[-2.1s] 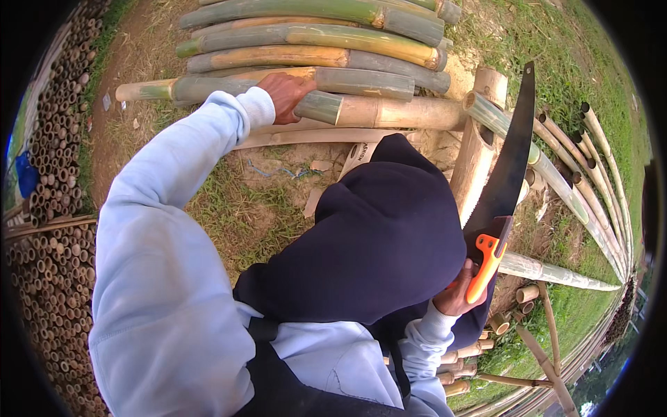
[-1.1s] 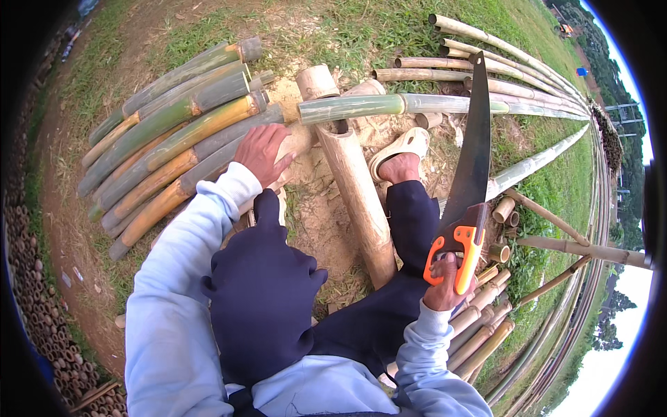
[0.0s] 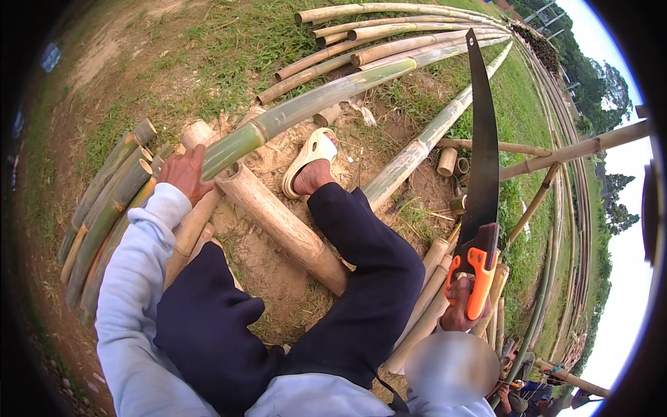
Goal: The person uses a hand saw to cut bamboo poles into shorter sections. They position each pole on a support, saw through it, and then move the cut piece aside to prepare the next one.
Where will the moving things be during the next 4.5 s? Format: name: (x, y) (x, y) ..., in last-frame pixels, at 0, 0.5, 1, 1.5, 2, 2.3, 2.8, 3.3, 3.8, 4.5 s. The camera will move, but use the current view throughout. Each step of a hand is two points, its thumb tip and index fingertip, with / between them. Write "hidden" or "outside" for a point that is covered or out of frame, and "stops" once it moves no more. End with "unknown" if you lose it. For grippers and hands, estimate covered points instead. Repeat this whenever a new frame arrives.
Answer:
hand saw with orange handle: (482, 193) (473, 188) (383, 154) (341, 172) (336, 165) (342, 164) (335, 168) (329, 165) (332, 160) (212, 213)
long green bamboo pole: (339, 91) (255, 147) (183, 185) stops
thin tan bamboo measuring stick: (139, 334) (139, 334) (139, 334) (161, 322) (165, 341) (146, 336) (78, 305) (85, 294) (85, 295) (87, 275)
left hand: (206, 183)/(199, 153) (101, 318)/(85, 289) (140, 311)/(131, 303) (190, 305)/(185, 297) (193, 315)/(183, 298) (181, 313)/(168, 299) (111, 262)/(99, 242) (123, 256)/(112, 239) (120, 256)/(111, 240) (131, 249)/(110, 221)
right hand: (465, 281)/(461, 280) (462, 265)/(468, 259) (412, 255)/(407, 264) (387, 268)/(382, 274) (384, 262)/(379, 269) (385, 260)/(384, 267) (377, 260)/(379, 273) (376, 259)/(370, 265) (378, 254)/(374, 247) (252, 277)/(255, 271)

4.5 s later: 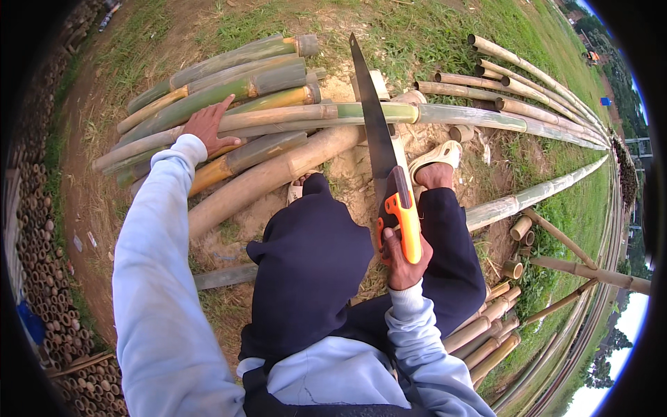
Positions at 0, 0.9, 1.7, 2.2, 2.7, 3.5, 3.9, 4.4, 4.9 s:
hand saw with orange handle: (384, 156) (351, 150) (353, 164) (349, 154) (351, 158) (342, 114) (345, 115) (343, 126) (361, 122)
thin tan bamboo measuring stick: (214, 125) (230, 129) (225, 127) (227, 125) (229, 123) (218, 132) (249, 137) (294, 145) (294, 145)
left hand: (240, 137)/(232, 99) (277, 141)/(275, 116) (288, 140)/(282, 120) (286, 140)/(279, 119) (287, 137)/(280, 121) (288, 138)/(284, 103) (287, 139)/(280, 103) (279, 138)/(266, 113) (301, 135)/(283, 109)
right hand: (389, 230)/(389, 226) (356, 213)/(359, 206) (348, 230)/(352, 238) (344, 221)/(348, 229) (347, 228)/(351, 235) (340, 180)/(342, 182) (340, 178)/(344, 185) (342, 184)/(345, 178) (356, 179)/(360, 184)

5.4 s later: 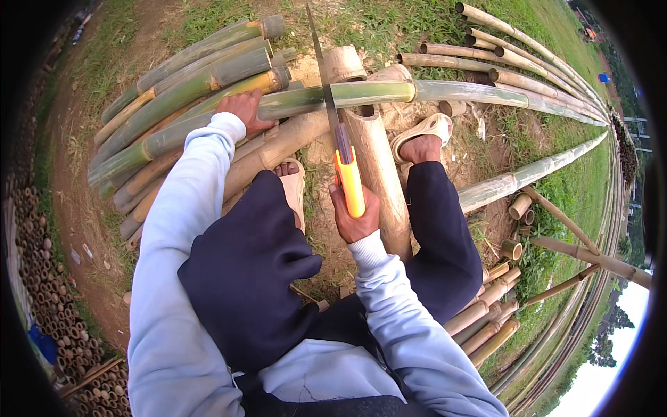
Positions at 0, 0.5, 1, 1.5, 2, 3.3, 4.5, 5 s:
hand saw with orange handle: (333, 117) (333, 102) (337, 104) (341, 137) (349, 169) (335, 133) (353, 197) (342, 160)
left hand: (273, 125)/(255, 97) (282, 119)/(254, 99) (285, 120)/(257, 99) (283, 115)/(256, 95) (281, 121)/(256, 98) stops
right hand: (333, 191)/(339, 201) (334, 176)/(338, 179) (338, 167)/(340, 173) (345, 208)/(348, 213) (353, 244)/(357, 246) (337, 201)/(344, 208) (356, 280)/(363, 266) (346, 234)/(352, 226)

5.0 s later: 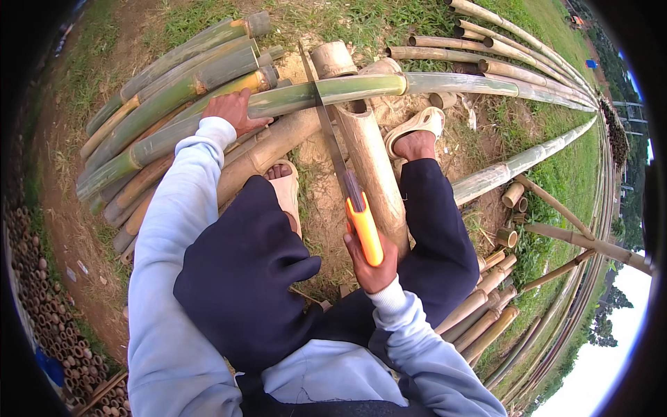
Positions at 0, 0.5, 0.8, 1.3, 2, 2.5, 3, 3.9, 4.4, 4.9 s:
hand saw with orange handle: (339, 162) (329, 133) (340, 161) (353, 199) (328, 100) (334, 139) (346, 183) (343, 182) (329, 138) (327, 124)
right hand: (347, 237)/(352, 227) (335, 202)/(340, 203) (350, 236)/(353, 233) (365, 276)/(366, 263) (329, 164)/(337, 172) (342, 210)/(347, 211) (355, 256)/(356, 249) (345, 254)/(350, 257) (336, 208)/(342, 213) (336, 192)/(338, 192)

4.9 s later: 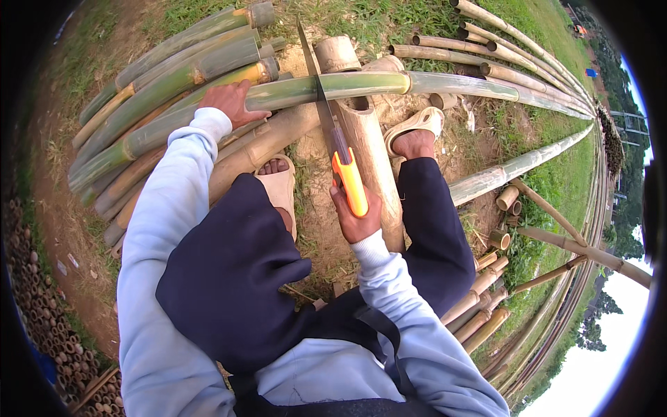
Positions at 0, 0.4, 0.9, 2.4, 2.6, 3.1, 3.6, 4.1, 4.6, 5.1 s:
hand saw with orange handle: (327, 120) (324, 108) (360, 153) (498, 201) (500, 213) (518, 212) (515, 203) (482, 184) (476, 188) (480, 181)
long green bamboo pole: (371, 83) (385, 87) (452, 87) (469, 88) (466, 84) (474, 92) (471, 99) (290, 139) stops
thin tan bamboo measuring stick: (233, 147) (233, 147) (233, 147) (233, 147) (233, 147) (233, 147) (233, 147) (233, 147) (174, 201) (155, 203)
green bamboo section: hidden (201, 114) (157, 163) (164, 325) stops
left hand: (269, 113)/(242, 90) (272, 112)/(245, 88) (245, 124)/(230, 90) (370, 102)/(372, 73) (363, 100)/(362, 71) (351, 106)/(353, 75) (122, 167)/(118, 125) (142, 190)/(132, 177) (205, 182)/(192, 167) (202, 186)/(184, 160)
right hand: (334, 189)/(336, 189) (329, 173)/(332, 174) (371, 244)/(373, 234) (470, 274)/(467, 273) (470, 279)/(470, 278) (486, 286)/(483, 283) (482, 277)/(480, 277) (457, 278)/(455, 274) (454, 283)/(451, 283) (460, 271)/(452, 278)

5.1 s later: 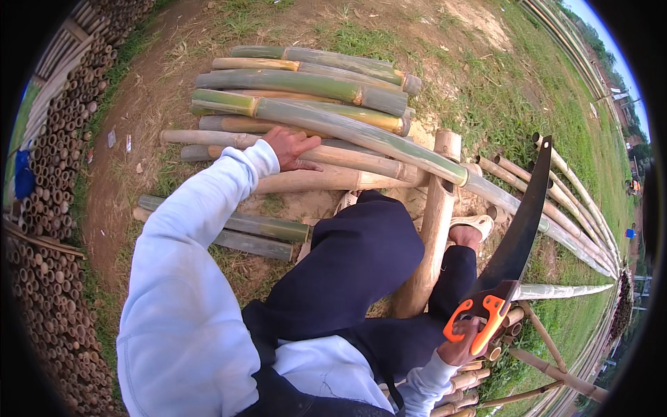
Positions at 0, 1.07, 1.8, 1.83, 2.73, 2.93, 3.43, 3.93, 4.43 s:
hand saw with orange handle: (511, 255) (503, 254) (435, 196) (433, 197) (428, 183) (427, 183) (420, 209) (413, 223) (428, 174)
long green bamboo pole: (427, 158) (427, 158) (427, 158) (427, 158) (487, 167) (481, 169) stops
thin tan bamboo measuring stick: (294, 149) (329, 117) (375, 124) (377, 125) (360, 110) (349, 108) (352, 109) (360, 108) (374, 113)
left hand: (315, 170)/(312, 143) (358, 143)/(351, 120) (353, 136)/(347, 118) (353, 137)/(347, 118) (376, 148)/(373, 128) (372, 156)/(371, 127) (363, 154)/(356, 131) (362, 152)/(356, 128) (367, 153)/(361, 131)
right hand: (475, 320)/(466, 326) (470, 317)/(459, 323) (415, 249)/(416, 247) (414, 249)/(415, 248) (404, 241)/(404, 241) (403, 237)/(403, 242) (397, 259)/(399, 260) (390, 260)/(392, 261) (406, 222)/(407, 228)

